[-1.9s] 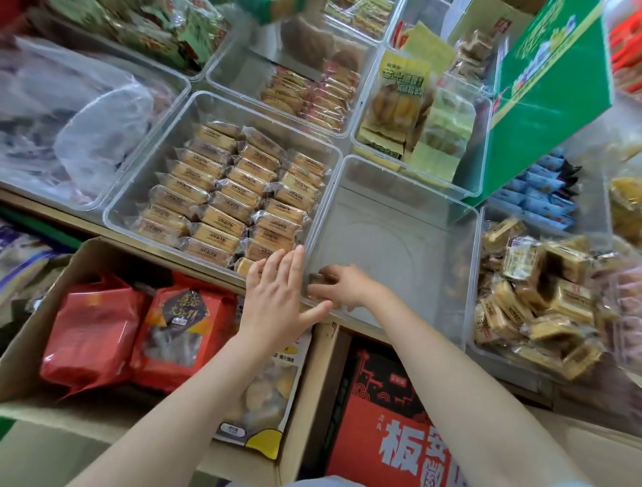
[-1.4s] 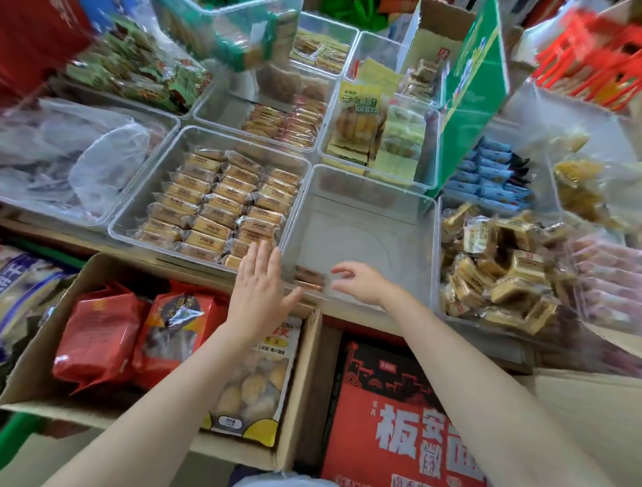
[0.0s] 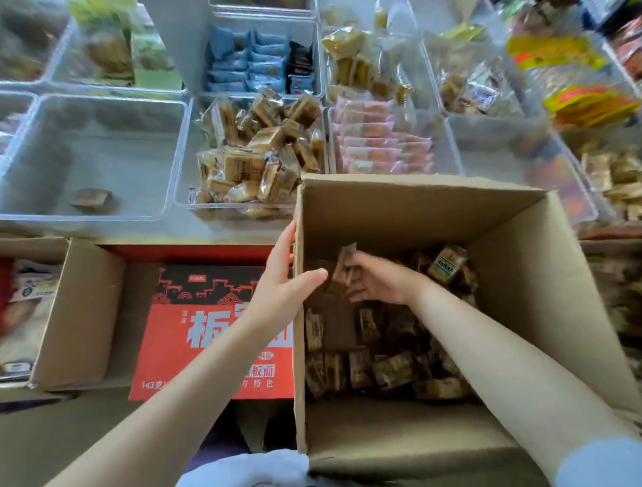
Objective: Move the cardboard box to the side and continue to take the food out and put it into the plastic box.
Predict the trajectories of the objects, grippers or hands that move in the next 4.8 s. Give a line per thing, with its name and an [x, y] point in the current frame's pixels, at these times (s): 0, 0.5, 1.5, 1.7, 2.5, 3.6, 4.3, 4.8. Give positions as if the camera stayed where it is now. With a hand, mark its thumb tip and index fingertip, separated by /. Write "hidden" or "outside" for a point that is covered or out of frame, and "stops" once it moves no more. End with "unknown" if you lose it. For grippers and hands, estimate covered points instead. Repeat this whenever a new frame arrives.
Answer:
brown wrapped biscuit packet: [343, 269] [248, 201] [94, 192] [93, 192] [86, 201] [92, 194] stops
brown wrapped biscuit packet: hidden hidden hidden hidden hidden hidden [356, 266] [206, 182]
left hand: [326, 270]/[304, 216] [195, 209]/[206, 201] [38, 210]/[10, 184] [39, 210]/[11, 185] [37, 210]/[16, 187] [324, 260]/[312, 192] [319, 256]/[298, 201] [187, 170]/[200, 133]
right hand: [342, 263]/[333, 274] [242, 163]/[213, 182] [81, 210]/[112, 184] [74, 207]/[112, 184] [75, 207]/[101, 187] [378, 264]/[376, 267] [350, 270]/[353, 259] [239, 168]/[218, 175]

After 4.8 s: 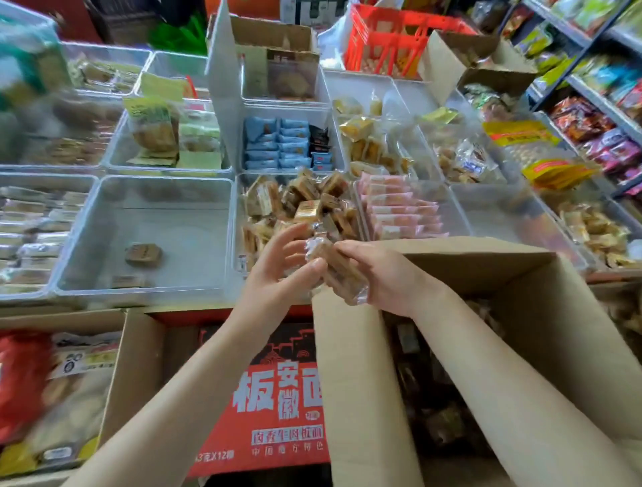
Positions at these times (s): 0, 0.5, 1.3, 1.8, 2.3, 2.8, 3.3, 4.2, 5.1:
brown wrapped biscuit packet: [338, 270] [138, 251] [138, 252] [128, 259] [130, 260] [135, 252] stops
brown wrapped biscuit packet: hidden hidden hidden hidden hidden hidden hidden [434, 284] [163, 233]
left hand: [324, 262]/[312, 226] [111, 253]/[103, 237] [81, 266]/[68, 244] [80, 266]/[67, 244] [82, 267]/[72, 247] [123, 287]/[128, 277] [421, 339]/[408, 294] [398, 324]/[390, 284] [111, 279]/[89, 257]
right hand: [337, 251]/[320, 257] [144, 255]/[154, 248] [128, 267]/[156, 244] [131, 265]/[130, 252] [132, 271]/[135, 254] [155, 253]/[163, 271] [433, 294]/[447, 317] [447, 266]/[412, 278] [166, 238]/[164, 225]

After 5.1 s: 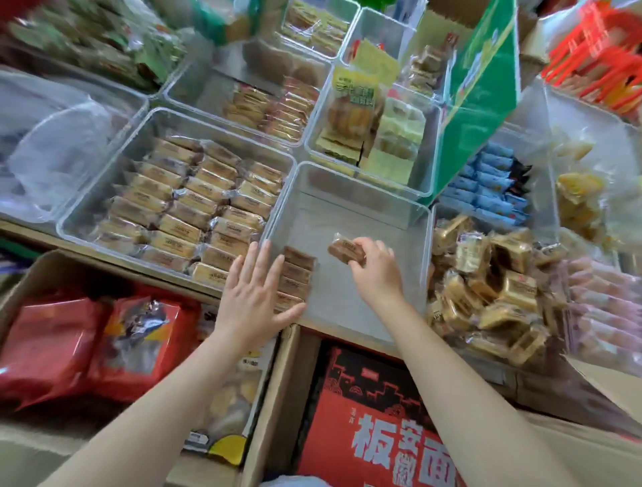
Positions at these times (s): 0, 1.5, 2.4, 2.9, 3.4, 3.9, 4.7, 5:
brown wrapped biscuit packet: [347, 251] [306, 235] stops
brown wrapped biscuit packet: hidden hidden outside outside [367, 267] [306, 233] [310, 226] [310, 226]
left hand: [303, 300]/[276, 257] outside outside [462, 412]/[463, 385] [298, 265]/[284, 228] [297, 271]/[282, 237] [347, 326]/[336, 288] outside
right hand: [354, 263]/[353, 245] outside outside outside [376, 272]/[372, 267] [318, 234]/[309, 230] [501, 333]/[485, 333] outside

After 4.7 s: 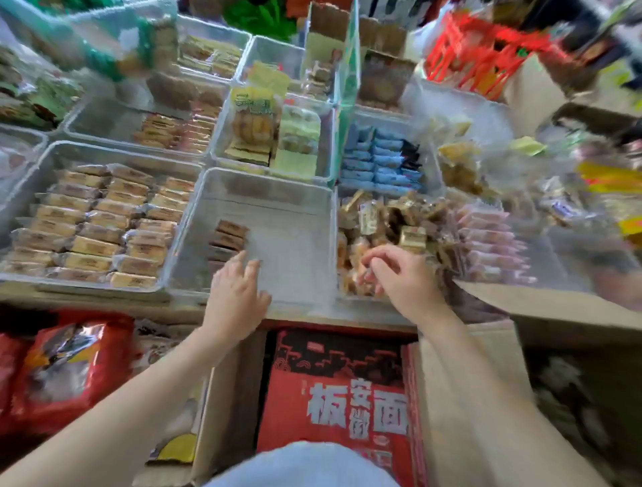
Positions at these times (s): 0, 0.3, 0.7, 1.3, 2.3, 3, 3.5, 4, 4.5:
green-label wrapped biscuit packet: hidden hidden hidden [558, 372] [265, 235] [238, 222] [231, 221] [235, 218] [235, 218]
left hand: [265, 296]/[253, 267] [499, 417]/[498, 364] [569, 436]/[538, 364] [575, 438]/[549, 365] [267, 249]/[247, 229] [202, 257]/[182, 233] [203, 259]/[180, 231] [330, 322]/[326, 288] [603, 439]/[588, 377]
right hand: [375, 261]/[361, 263] [601, 370]/[582, 368] [549, 427]/[542, 423] [603, 368]/[556, 358] [279, 254]/[283, 244] [241, 229]/[236, 214] [231, 241]/[227, 220] [380, 285]/[375, 296] [582, 411]/[568, 415]

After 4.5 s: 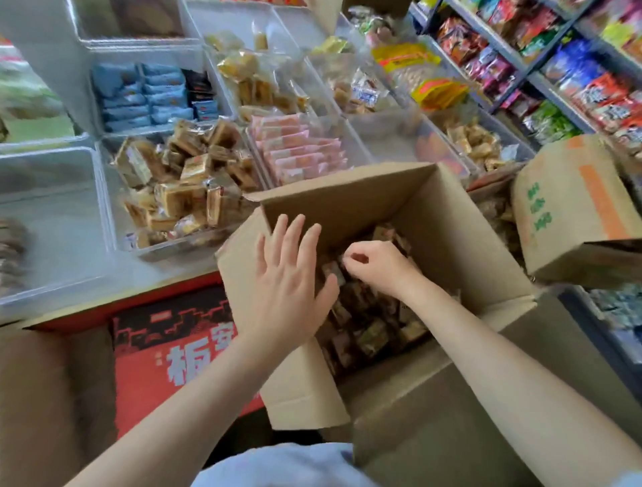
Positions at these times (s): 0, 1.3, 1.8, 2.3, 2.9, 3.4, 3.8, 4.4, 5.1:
brown wrapped biscuit packet: hidden [200, 220] outside [7, 206] outside outside stops
left hand: [332, 271]/[314, 226] [200, 227]/[182, 200] outside outside outside [55, 287]/[69, 289] [307, 282]/[271, 247] [307, 268]/[268, 235] [85, 248]/[76, 230]
right hand: [345, 257]/[342, 266] [212, 186]/[194, 199] outside [3, 208]/[2, 196] outside [81, 187]/[72, 197] [313, 229]/[306, 235] [338, 331]/[328, 315] [143, 210]/[151, 231]

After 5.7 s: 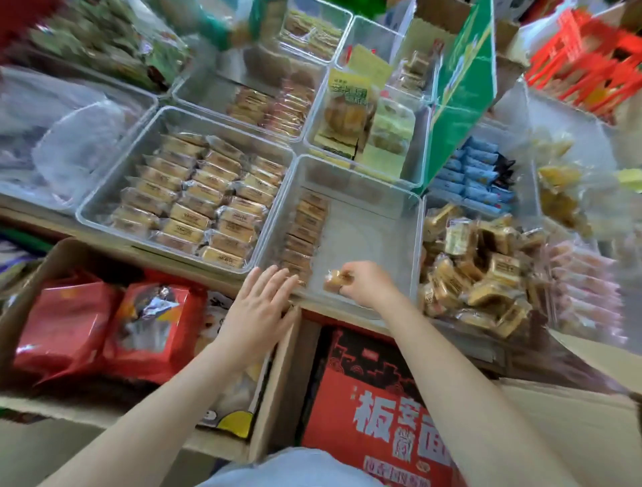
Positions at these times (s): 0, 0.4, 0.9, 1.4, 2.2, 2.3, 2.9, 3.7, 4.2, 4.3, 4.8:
green-label wrapped biscuit packet: [338, 279] [321, 289] [334, 283] stops
green-label wrapped biscuit packet: hidden hidden hidden hidden [622, 452] outside [444, 275] [332, 271] [337, 275] [335, 278] [323, 277]
left hand: [294, 310]/[289, 284] [294, 310]/[289, 280] [473, 434]/[474, 418] outside/[615, 456] outside/[625, 454] outside/[622, 455] [347, 313]/[339, 303] [304, 278]/[297, 266] stops
right hand: [339, 289]/[340, 278] [314, 288]/[329, 284] [580, 373]/[568, 376] [589, 482]/[578, 475] [641, 442]/[603, 442] outside [433, 286]/[444, 276] [327, 282]/[328, 259] [329, 296]/[342, 270] [322, 292]/[332, 274] [312, 282]/[321, 276]

